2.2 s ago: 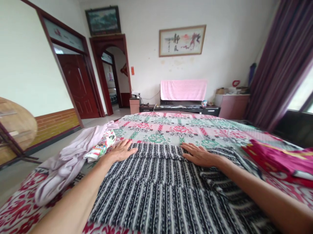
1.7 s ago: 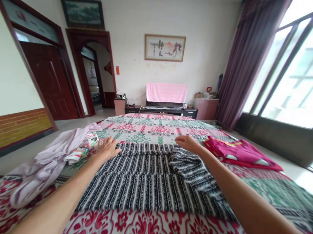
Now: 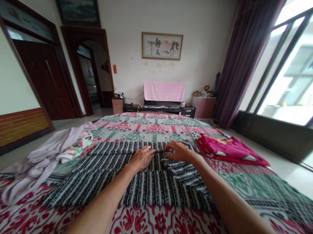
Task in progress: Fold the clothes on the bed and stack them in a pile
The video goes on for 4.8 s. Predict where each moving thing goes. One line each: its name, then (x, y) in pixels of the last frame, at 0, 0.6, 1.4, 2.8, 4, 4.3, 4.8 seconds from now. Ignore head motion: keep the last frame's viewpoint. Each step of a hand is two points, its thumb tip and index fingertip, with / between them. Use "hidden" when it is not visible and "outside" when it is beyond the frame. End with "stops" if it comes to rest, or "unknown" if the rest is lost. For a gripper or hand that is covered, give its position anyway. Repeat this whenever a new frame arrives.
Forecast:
black and white striped sweater: (139, 175) (137, 175) (135, 171) (137, 169) (138, 171) (135, 171) (133, 171)
left hand: (153, 155)/(155, 151) (153, 155)/(155, 150) (166, 150)/(172, 140) (165, 156)/(171, 151) (169, 150)/(172, 148) (158, 152)/(160, 151) (154, 148)/(157, 148)
right hand: (168, 154)/(165, 150) (167, 148)/(163, 144) (174, 145)/(170, 141) (191, 147)/(187, 140) (192, 140)/(188, 137) (175, 146)/(171, 146) (174, 155)/(166, 153)

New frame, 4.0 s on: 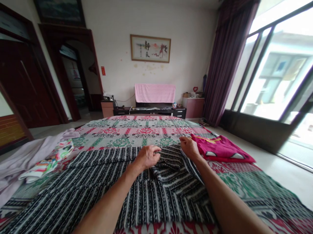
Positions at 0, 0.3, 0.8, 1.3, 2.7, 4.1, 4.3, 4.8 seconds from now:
black and white striped sweater: (125, 182) (122, 182) (120, 182) (118, 181) (122, 179) (122, 184) (124, 184) (123, 181)
left hand: (158, 155)/(162, 152) (147, 158)/(150, 156) (143, 153)/(146, 154) (140, 149)/(144, 149) (168, 171)/(171, 166) (150, 156)/(148, 151) (149, 159)/(152, 153) (149, 170)/(156, 165)
right hand: (182, 142)/(178, 139) (165, 150)/(161, 150) (164, 160)/(156, 158) (159, 156)/(153, 155) (180, 146)/(174, 143) (161, 158)/(161, 149) (163, 157)/(161, 150) (157, 163)/(153, 160)

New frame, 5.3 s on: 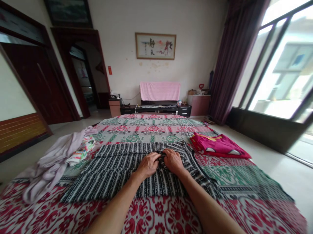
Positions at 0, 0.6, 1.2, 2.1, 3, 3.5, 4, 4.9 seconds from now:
black and white striped sweater: (142, 169) (149, 169) (146, 170) (145, 170) (153, 168) (167, 168) (168, 169) (166, 168)
left hand: (158, 161)/(163, 155) (98, 158)/(93, 159) (95, 159)/(89, 169) (91, 168)/(94, 163) (120, 162)/(123, 156) (136, 169)/(138, 166) (139, 172)/(139, 174) (129, 163)/(125, 157)
right hand: (166, 157)/(162, 152) (166, 155)/(163, 152) (150, 152)/(143, 148) (89, 154)/(97, 152) (123, 143)/(122, 141) (139, 149)/(140, 143) (142, 150)/(143, 142) (134, 155)/(135, 146)

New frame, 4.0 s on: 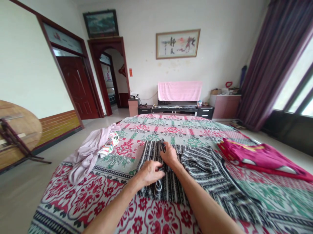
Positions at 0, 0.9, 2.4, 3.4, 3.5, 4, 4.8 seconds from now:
black and white striped sweater: (193, 175) (189, 174) (177, 171) (184, 172) (183, 172) (184, 174) (173, 171)
left hand: (162, 173)/(162, 175) (150, 162)/(146, 156) (128, 160)/(128, 159) (181, 170)/(179, 171) (176, 161)/(175, 165) (171, 169)/(165, 158) (152, 160)/(154, 149)
right hand: (163, 151)/(164, 143) (155, 155)/(156, 146) (143, 138)/(143, 142) (176, 147)/(177, 141) (176, 147)/(178, 140) (174, 148)/(172, 140) (165, 151)/(166, 145)

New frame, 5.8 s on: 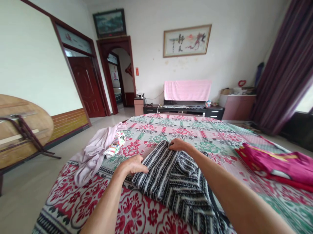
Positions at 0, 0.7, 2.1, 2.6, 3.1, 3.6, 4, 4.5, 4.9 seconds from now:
black and white striped sweater: (174, 179) (178, 165) (178, 168) (176, 169) (173, 163) (171, 151) stops
left hand: (145, 171)/(144, 171) (156, 147)/(159, 140) (147, 164)/(156, 168) (143, 176)/(162, 169) (153, 161)/(161, 164) (151, 144)/(151, 147) (151, 142)/(150, 148) (148, 143)/(147, 150) (150, 145)/(146, 152)
right hand: (171, 147)/(171, 148) (194, 142)/(190, 141) (216, 167)/(206, 170) (218, 177)/(198, 167) (198, 156)/(193, 158) (189, 141)/(187, 141) (190, 142)/(189, 141) (186, 141)/(186, 136) (189, 141)/(190, 145)

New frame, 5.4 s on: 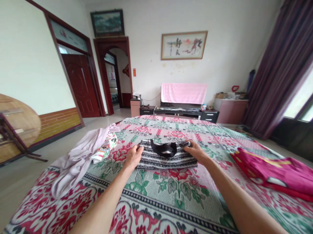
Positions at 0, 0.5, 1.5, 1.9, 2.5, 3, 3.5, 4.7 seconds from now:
black and white striped sweater: (165, 156) (177, 168) (175, 168) (175, 167) (179, 168) (176, 166) (176, 169) (171, 160)
left hand: (142, 147)/(142, 149) (150, 154)/(149, 153) (160, 158)/(163, 150) (159, 158)/(160, 152) (159, 158)/(160, 152) (151, 153)/(149, 147) (152, 157)/(153, 154) (149, 147)/(147, 142)
right hand: (184, 148)/(182, 143) (205, 162)/(202, 159) (180, 158)/(179, 157) (179, 156)/(177, 156) (197, 153)/(202, 161) (196, 150)/(193, 153) (196, 159)/(192, 157) (192, 147)/(191, 141)

